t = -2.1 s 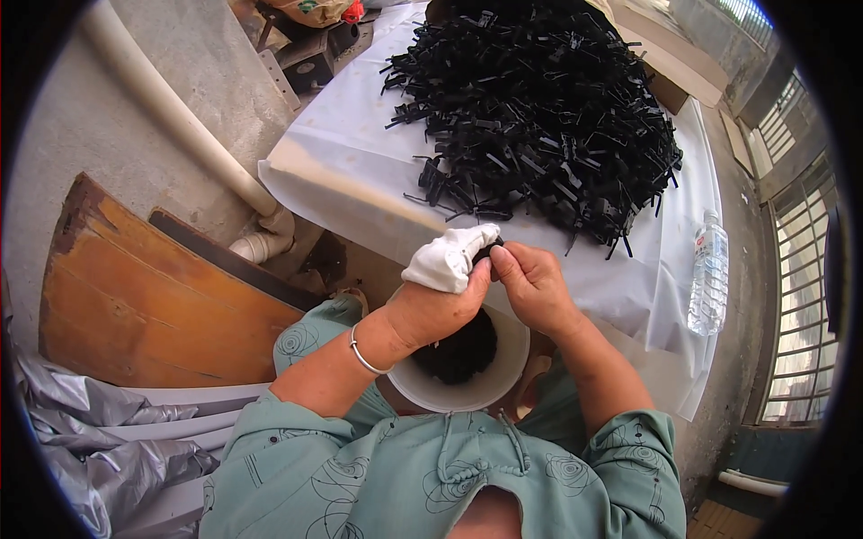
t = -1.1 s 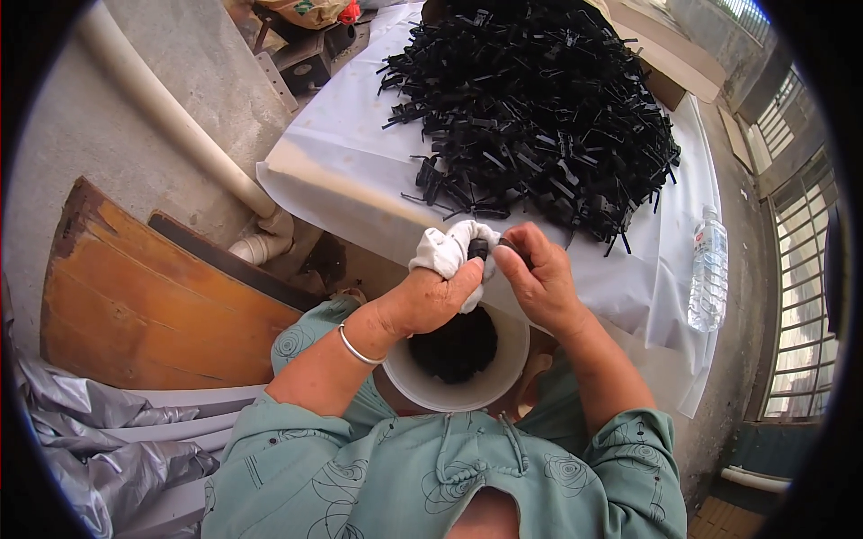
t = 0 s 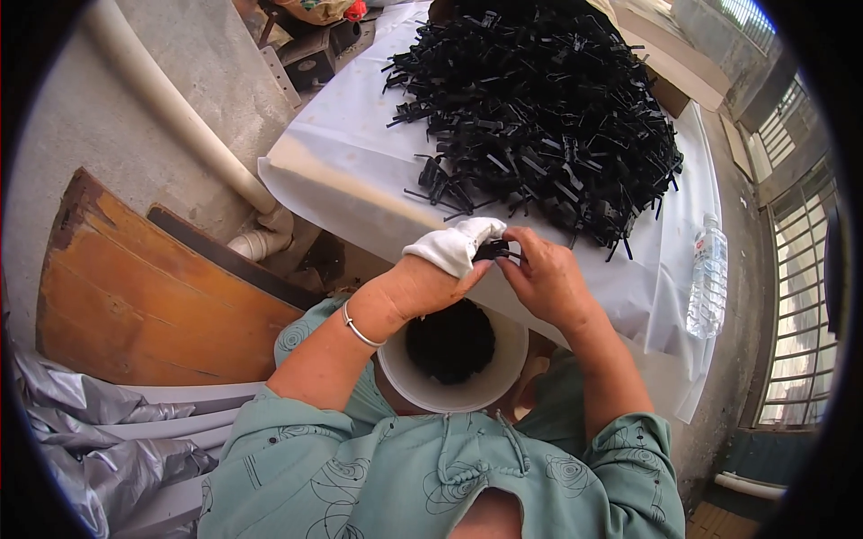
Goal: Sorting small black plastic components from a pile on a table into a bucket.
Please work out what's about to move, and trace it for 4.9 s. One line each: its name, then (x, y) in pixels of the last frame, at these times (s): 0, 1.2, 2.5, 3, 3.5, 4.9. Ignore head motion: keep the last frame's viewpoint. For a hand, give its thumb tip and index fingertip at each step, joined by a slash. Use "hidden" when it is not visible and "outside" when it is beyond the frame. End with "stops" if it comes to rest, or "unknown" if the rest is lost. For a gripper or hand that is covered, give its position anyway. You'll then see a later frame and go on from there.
black plastic clip: hidden hidden hidden hidden (525, 217) (486, 249)
left hand: (484, 253)/(498, 222) (485, 267)/(486, 237) (485, 273)/(501, 251) (481, 272)/(490, 250) (479, 253)/(488, 249) (481, 257)/(483, 227)
right hand: (506, 260)/(512, 233) (488, 253)/(487, 278) (492, 254)/(500, 272) (484, 260)/(489, 279) (511, 218)/(522, 213) (497, 247)/(490, 271)

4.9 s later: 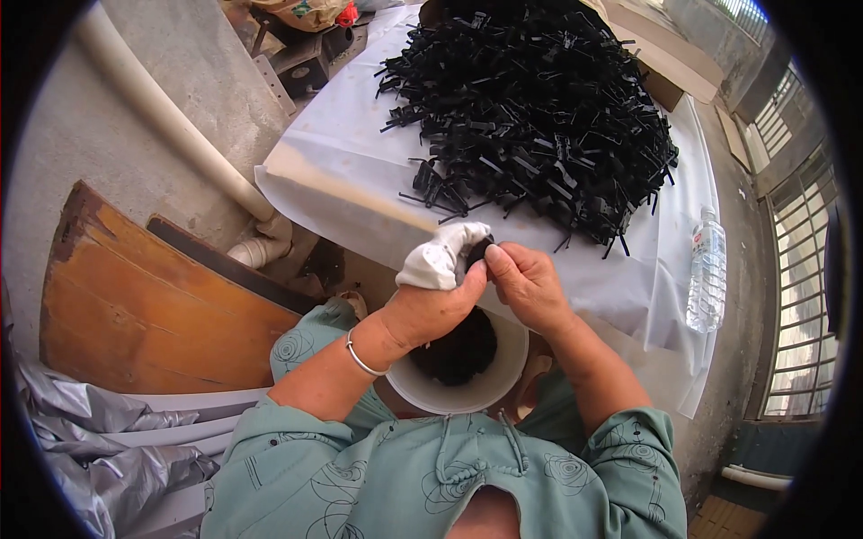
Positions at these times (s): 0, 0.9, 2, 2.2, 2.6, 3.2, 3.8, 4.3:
black plastic clip: hidden hidden (478, 246) (495, 252) (481, 247) (471, 250) (466, 251) (449, 259)
left hand: (475, 259)/(477, 229) (466, 268)/(473, 247) (473, 252)/(475, 233) (481, 260)/(491, 232) (483, 266)/(488, 237) (471, 261)/(467, 230) (470, 265)/(481, 242) (459, 276)/(460, 256)
right hand: (491, 248)/(485, 272) (469, 261)/(475, 273) (491, 271)/(497, 263) (487, 260)/(513, 256) (496, 246)/(505, 258) (477, 251)/(477, 269) (478, 256)/(487, 261) (458, 247)/(471, 263)

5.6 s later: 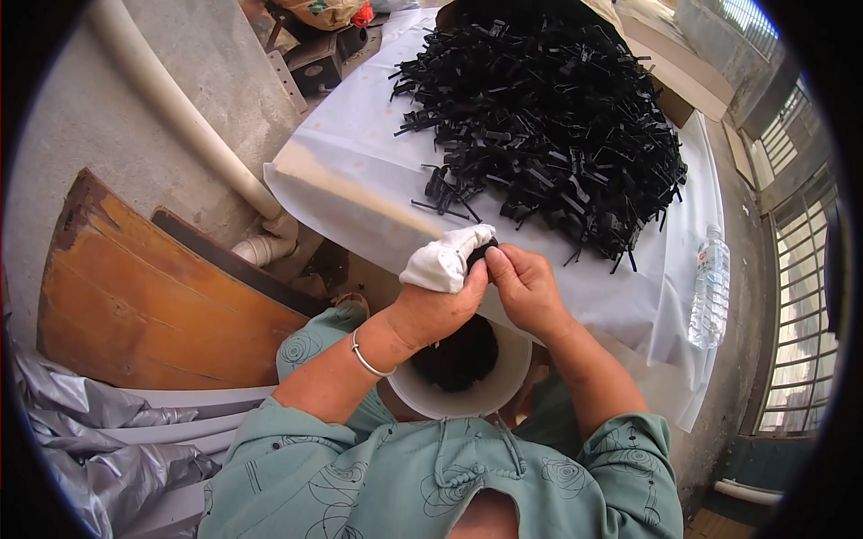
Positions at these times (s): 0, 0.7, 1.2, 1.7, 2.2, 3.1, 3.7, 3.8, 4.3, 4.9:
black plastic clip: (481, 252) (474, 247) (482, 257) (462, 262) hidden hidden hidden hidden hidden hidden
black plastic clip: hidden hidden hidden hidden (500, 227) (483, 249) (461, 234) (462, 232) (466, 249) hidden
left hand: (484, 262)/(487, 233) (479, 259)/(478, 232) (484, 267)/(495, 247) (470, 280)/(471, 253) (456, 239)/(453, 212) (484, 261)/(486, 232) (473, 245)/(469, 222) (470, 242)/(471, 221) (474, 262)/(481, 241) (444, 245)/(441, 231)
right hand: (485, 255)/(485, 268) (491, 261)/(485, 261) (490, 262)/(500, 266) (469, 262)/(476, 278) (495, 228)/(500, 227) (491, 253)/(495, 272) (491, 261)/(491, 263) (493, 268)/(494, 262) (479, 256)/(487, 269) (472, 227)/(478, 222)

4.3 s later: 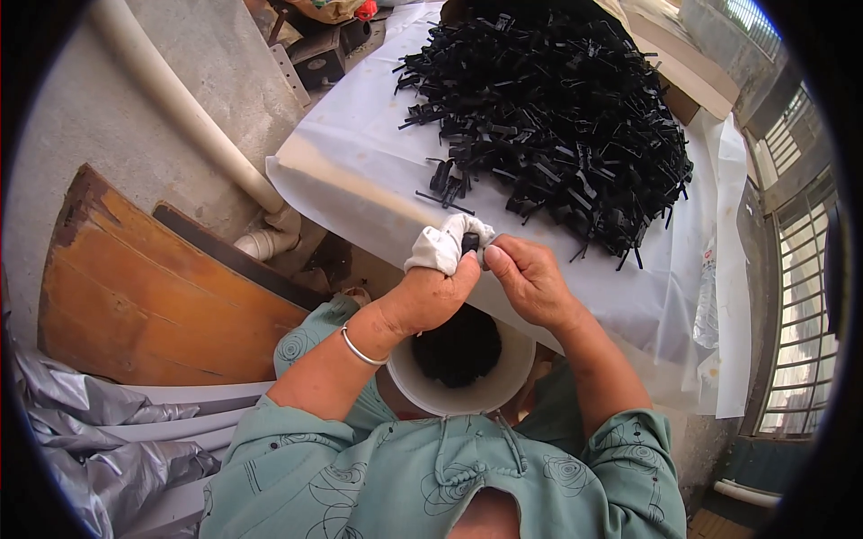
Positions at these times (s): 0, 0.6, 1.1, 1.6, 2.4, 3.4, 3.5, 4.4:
black plastic clip: (453, 189) (459, 192) (508, 243) (490, 244) (491, 244) hidden hidden hidden
black plastic clip: (441, 177) (441, 177) (441, 177) (441, 177) (441, 177) (462, 193) (468, 197) (553, 240)
left hand: (479, 257)/(487, 236) (448, 239)/(446, 225) (495, 249)/(502, 229) (490, 256)/(492, 225) (492, 259)/(504, 234) (452, 201)/(449, 181) (459, 206)/(457, 187) (546, 250)/(548, 229)
right hand: (484, 252)/(492, 265) (477, 221)/(483, 217) (500, 237)/(514, 247) (493, 237)/(492, 263) (498, 253)/(507, 255) (511, 258)/(525, 252) (510, 258)/(524, 251) (547, 273)/(563, 275)

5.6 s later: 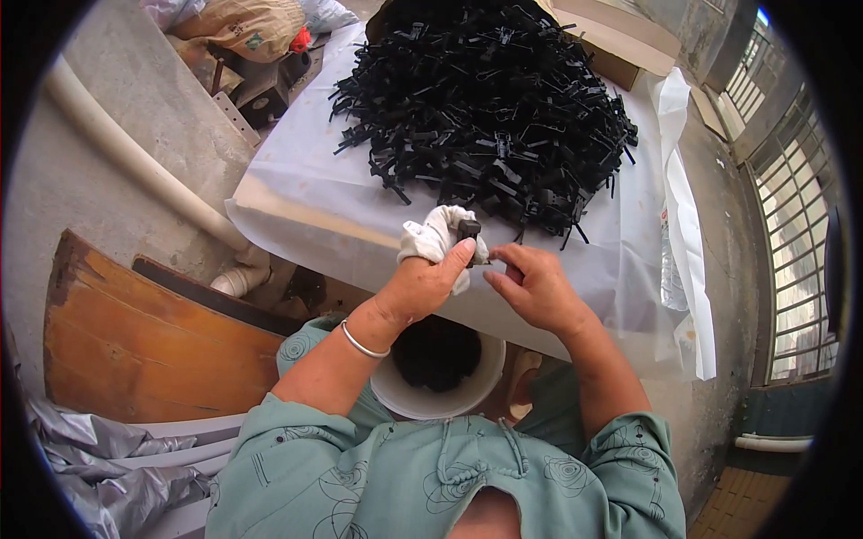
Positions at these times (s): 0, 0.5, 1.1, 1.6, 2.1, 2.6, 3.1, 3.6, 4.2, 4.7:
black plastic clip: (468, 233) (486, 263) (477, 263) hidden hidden hidden hidden hidden hidden hidden
black plastic clip: hidden hidden hidden (565, 225) (515, 227) (484, 246) (489, 250) (480, 252) (477, 255) (475, 272)
left hand: (469, 243)/(469, 214) (489, 280)/(504, 256) (477, 278)/(488, 257) (469, 302)/(478, 283) (467, 237)/(479, 230) (482, 247)/(485, 231) (484, 269)/(487, 238) (478, 260)/(479, 231) (481, 270)/(494, 244) (467, 281)/(475, 260)
right hand: (494, 265)/(496, 260) (489, 260)/(503, 250) (484, 266)/(489, 280) (555, 228)/(562, 240) (518, 248)/(521, 241) (484, 266)/(499, 258) (494, 248)/(504, 261) (485, 251)/(482, 269) (488, 259)/(496, 263) (493, 258)/(502, 271)

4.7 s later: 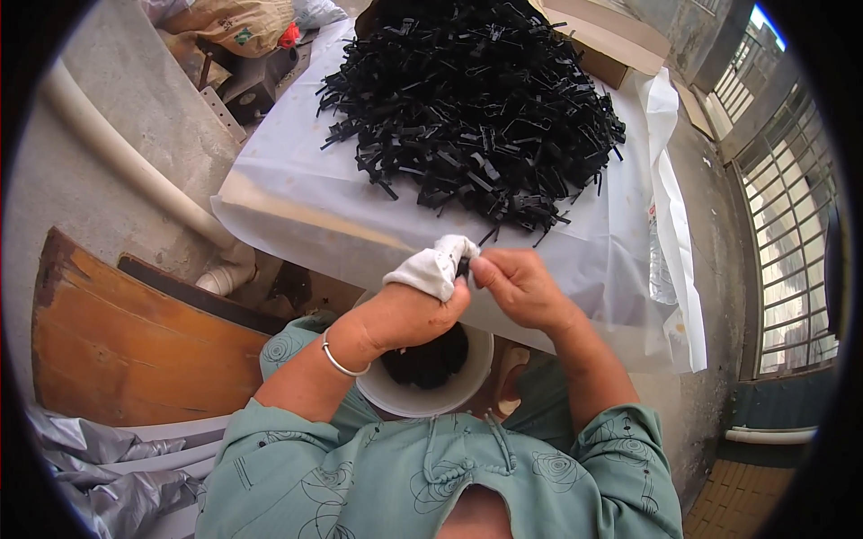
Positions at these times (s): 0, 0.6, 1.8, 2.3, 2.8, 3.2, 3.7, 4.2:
black plastic clip: hidden (493, 238) (467, 251) (444, 227) (459, 247) (458, 257) (460, 268) hidden
left hand: (457, 276)/(465, 255) (478, 247)/(483, 233) (467, 262)/(467, 234) (450, 238)/(450, 212) (461, 261)/(476, 237) (462, 273)/(470, 254) (458, 285)/(466, 262) (468, 249)/(467, 227)
right hand: (483, 253)/(492, 267) (489, 267)/(488, 253) (477, 248)/(483, 271) (479, 259)/(480, 262) (472, 256)/(481, 266) (462, 265)/(468, 283) (467, 266)/(476, 284) (514, 233)/(526, 226)

